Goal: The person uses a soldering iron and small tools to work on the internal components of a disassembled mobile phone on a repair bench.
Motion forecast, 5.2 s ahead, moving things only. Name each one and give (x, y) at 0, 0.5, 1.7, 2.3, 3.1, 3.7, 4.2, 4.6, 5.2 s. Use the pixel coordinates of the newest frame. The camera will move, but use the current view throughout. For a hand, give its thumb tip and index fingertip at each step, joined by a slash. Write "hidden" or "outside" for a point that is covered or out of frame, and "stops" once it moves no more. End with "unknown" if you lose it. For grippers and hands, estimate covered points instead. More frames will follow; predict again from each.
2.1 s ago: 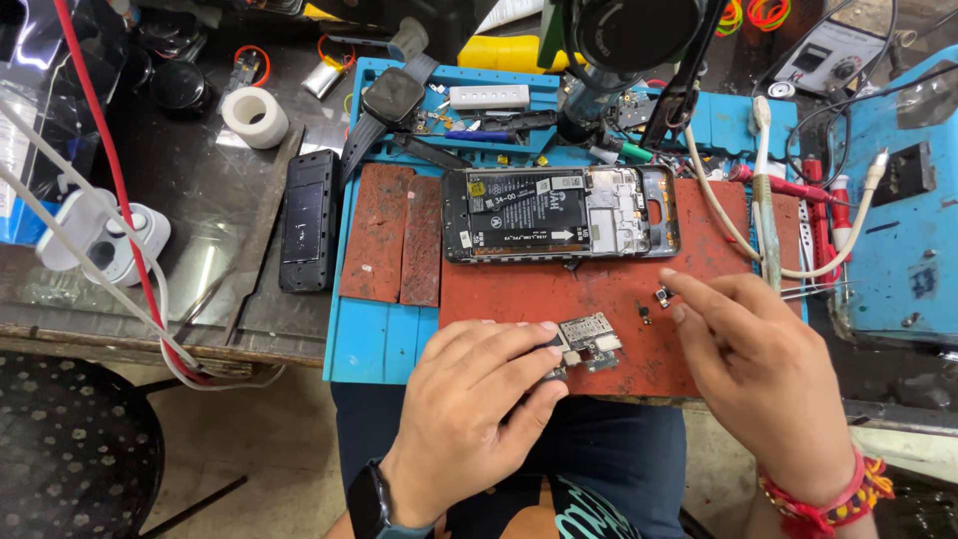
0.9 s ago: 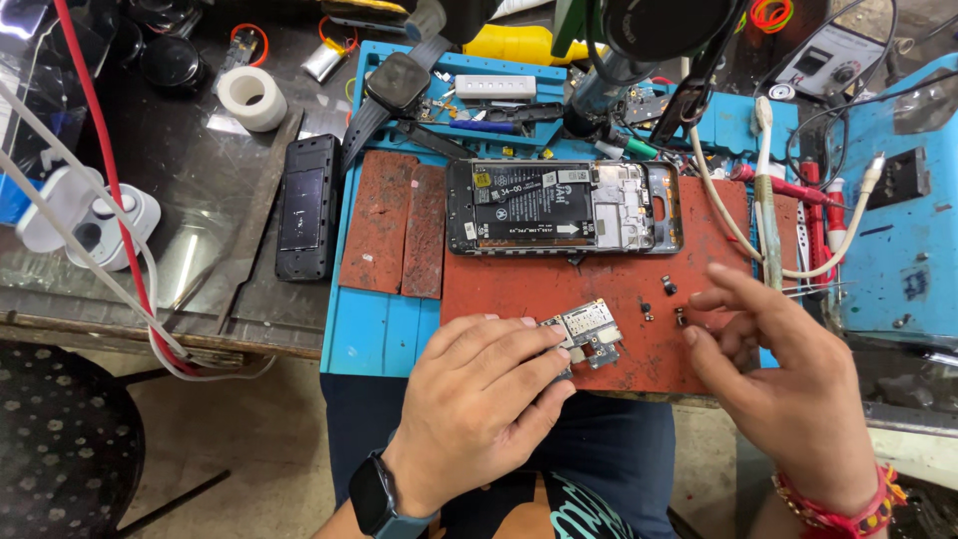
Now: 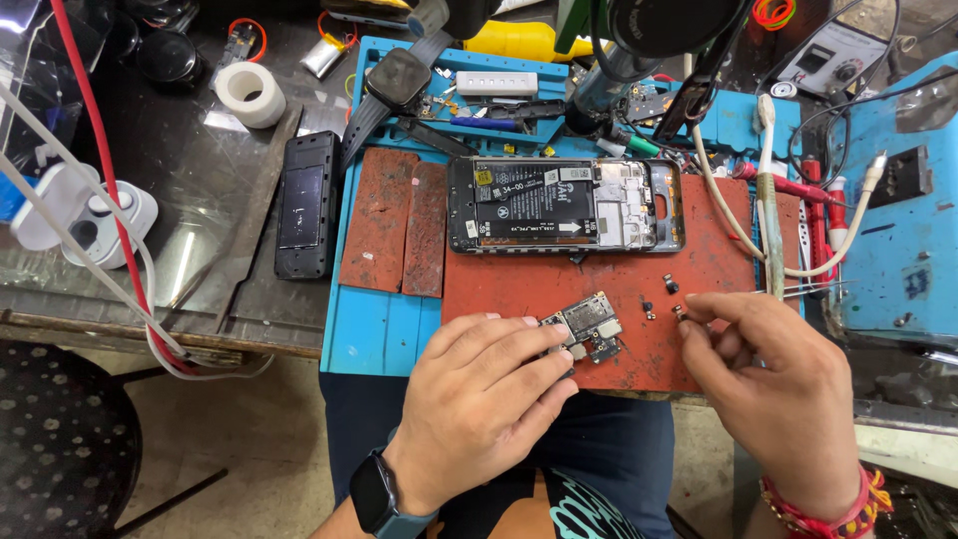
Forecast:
small square silver-edged camera module: (680, 313) hidden (699, 288) hidden hidden (697, 294) stops
left hand: (569, 388)/(566, 359) (569, 391)/(563, 358) (569, 387)/(563, 360) (571, 389)/(564, 362) (568, 389)/(558, 359) (566, 360)/(541, 338) (567, 378)/(546, 351) (559, 384)/(549, 358) (559, 387)/(552, 361)
right hand: (689, 327)/(695, 303) (676, 330)/(686, 319) (717, 298)/(720, 282) (693, 312)/(701, 288) (673, 297)/(681, 279) (615, 364)/(624, 339) (603, 364)/(619, 350) (633, 349)/(646, 337) (602, 355)/(601, 328)

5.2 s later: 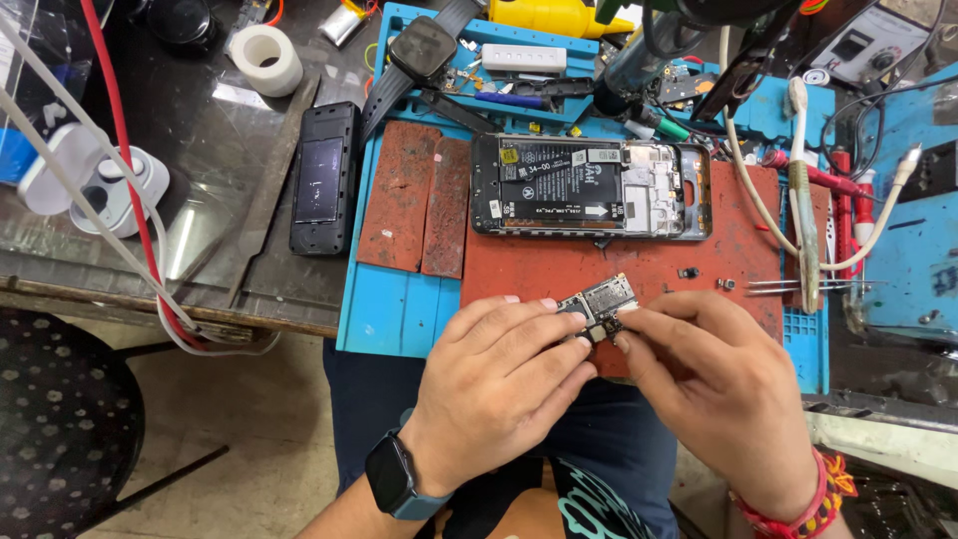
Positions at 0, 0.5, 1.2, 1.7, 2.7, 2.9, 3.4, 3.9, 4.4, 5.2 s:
phone motherboard: (599, 308) (597, 308) (598, 307) (598, 315) (597, 314) (596, 313) (592, 313) (599, 317) (595, 314) (624, 301)
left hand: (588, 371)/(583, 344) (586, 369)/(580, 344) (588, 371)/(581, 327) (589, 375)/(570, 312) (588, 374)/(568, 312) (588, 374)/(569, 312) (588, 366)/(566, 305) (592, 375)/(570, 312) (589, 369)/(569, 309) (587, 358)/(555, 286)
right hand: (630, 342)/(630, 314) (621, 350)/(618, 317) (611, 359)/(608, 315) (608, 349)/(611, 311) (616, 349)/(608, 315) (614, 348)/(606, 317) (610, 346)/(605, 327) (618, 345)/(617, 312) (614, 354)/(607, 323) (650, 325)/(651, 299)

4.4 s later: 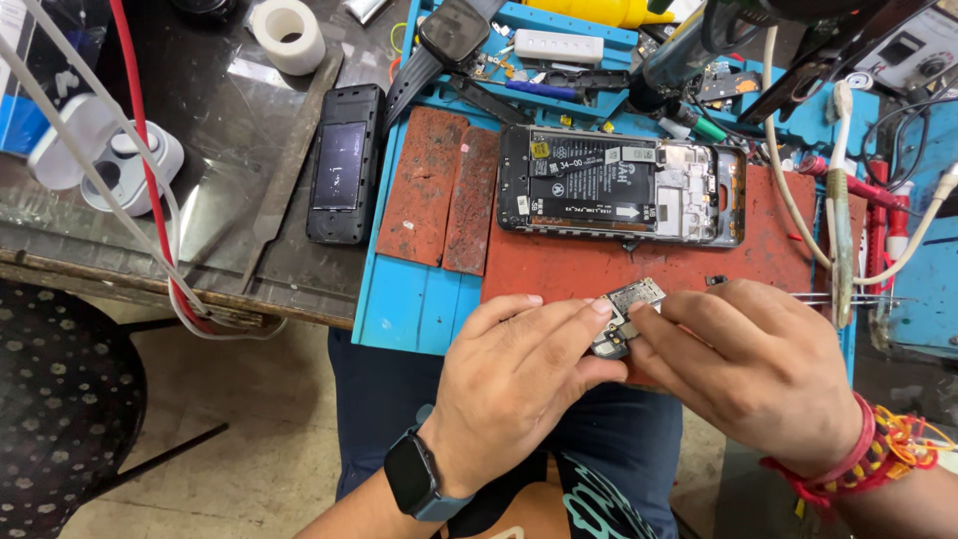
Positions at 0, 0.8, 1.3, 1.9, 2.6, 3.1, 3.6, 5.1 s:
phone motherboard: (624, 316) (654, 304) (626, 331) (613, 390) (617, 393) (613, 364) (642, 315) (561, 292)
left hand: (616, 373)/(602, 311) (617, 363)/(590, 286) (591, 347)/(589, 297) (578, 381)/(598, 385) (583, 388)/(602, 389) (589, 364)/(599, 340) (603, 344)/(600, 314) (554, 278)/(556, 254)
right hand: (639, 357)/(635, 326) (679, 331)/(682, 303) (643, 358)/(625, 338) (632, 373)/(631, 364) (652, 396)/(635, 369) (630, 371)/(637, 344) (651, 336)/(658, 285) (654, 342)/(638, 319)

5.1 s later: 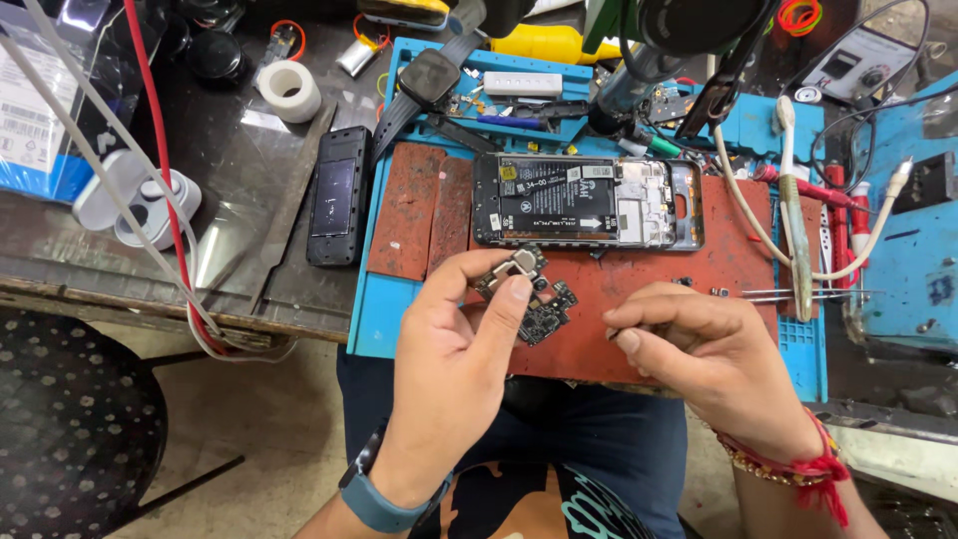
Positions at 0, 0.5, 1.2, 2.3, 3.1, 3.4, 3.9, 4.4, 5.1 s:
phone motherboard: (530, 296) (555, 300) (555, 295) (546, 290) (573, 290) (576, 298) (579, 300) stops
small black camera module with flex connector: (681, 281) (681, 281) (681, 281) (681, 281) (673, 272) (666, 281) (660, 293) (618, 322) (621, 325)
left hand: (521, 284)/(525, 263) (553, 290)/(557, 264) (554, 292)/(552, 260) (537, 287)/(543, 257) (557, 314)/(541, 230) (561, 318)/(553, 240) (561, 318)/(552, 239) (567, 321)/(563, 249) (568, 324)/(564, 249)
right hand: (629, 342)/(613, 321) (611, 332)/(619, 296) (596, 323)/(614, 293) (732, 293)/(743, 278) (682, 283)/(688, 268) (679, 287)/(690, 274) (677, 297)/(683, 282) (630, 338)/(639, 324) (633, 345)/(636, 328)

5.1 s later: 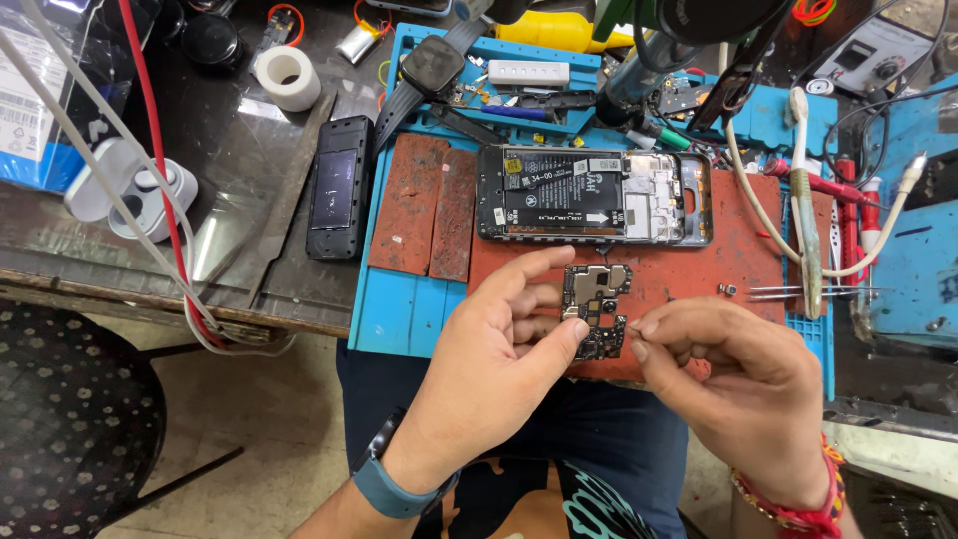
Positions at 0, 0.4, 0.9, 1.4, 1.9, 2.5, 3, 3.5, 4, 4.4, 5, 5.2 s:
phone motherboard: (596, 310) (593, 309) (597, 305) (599, 307) (601, 310) (607, 378) (605, 385) (609, 392) stops
small black camera module with flex connector: (635, 331) (623, 323) (594, 313) (608, 313) (640, 327) (615, 363) (610, 373) stops
left hand: (581, 329)/(577, 252) (576, 326)/(566, 245) (581, 326)/(590, 275) (583, 332)/(589, 278) (576, 331)/(585, 279) (576, 385)/(595, 387) stops
right hand: (646, 351)/(650, 334) (636, 343)/(640, 319) (611, 343)/(609, 318) (621, 340)/(620, 321) (657, 348)/(665, 325) (638, 383)/(634, 363) (640, 405)/(620, 372) (642, 402)/(623, 376) (646, 398)/(632, 371) stops

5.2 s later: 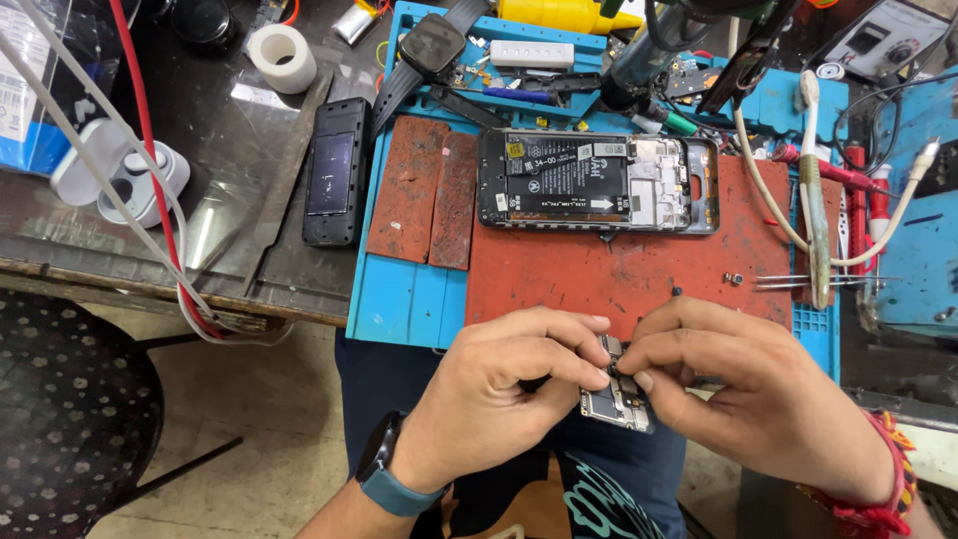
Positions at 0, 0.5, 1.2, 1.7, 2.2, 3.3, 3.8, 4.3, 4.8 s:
phone motherboard: (615, 385) (613, 387) (612, 392) (616, 391) (621, 387) (625, 354) (614, 352) (610, 336) (578, 310)
left hand: (583, 379)/(597, 384) (582, 381)/(597, 386) (585, 383)/(600, 388) (586, 375)/(601, 376) (591, 378)/(604, 373) (596, 352)/(611, 345) (586, 361)/(603, 356) (574, 353)/(590, 354) (554, 322)/(563, 326)
right hand: (651, 388)/(629, 364) (649, 397)/(626, 373) (652, 400)/(625, 378) (653, 421)/(627, 370) (630, 396)/(630, 362) (658, 356)/(629, 335) (632, 348)/(620, 318) (665, 315)/(666, 267) (633, 329)/(636, 299)

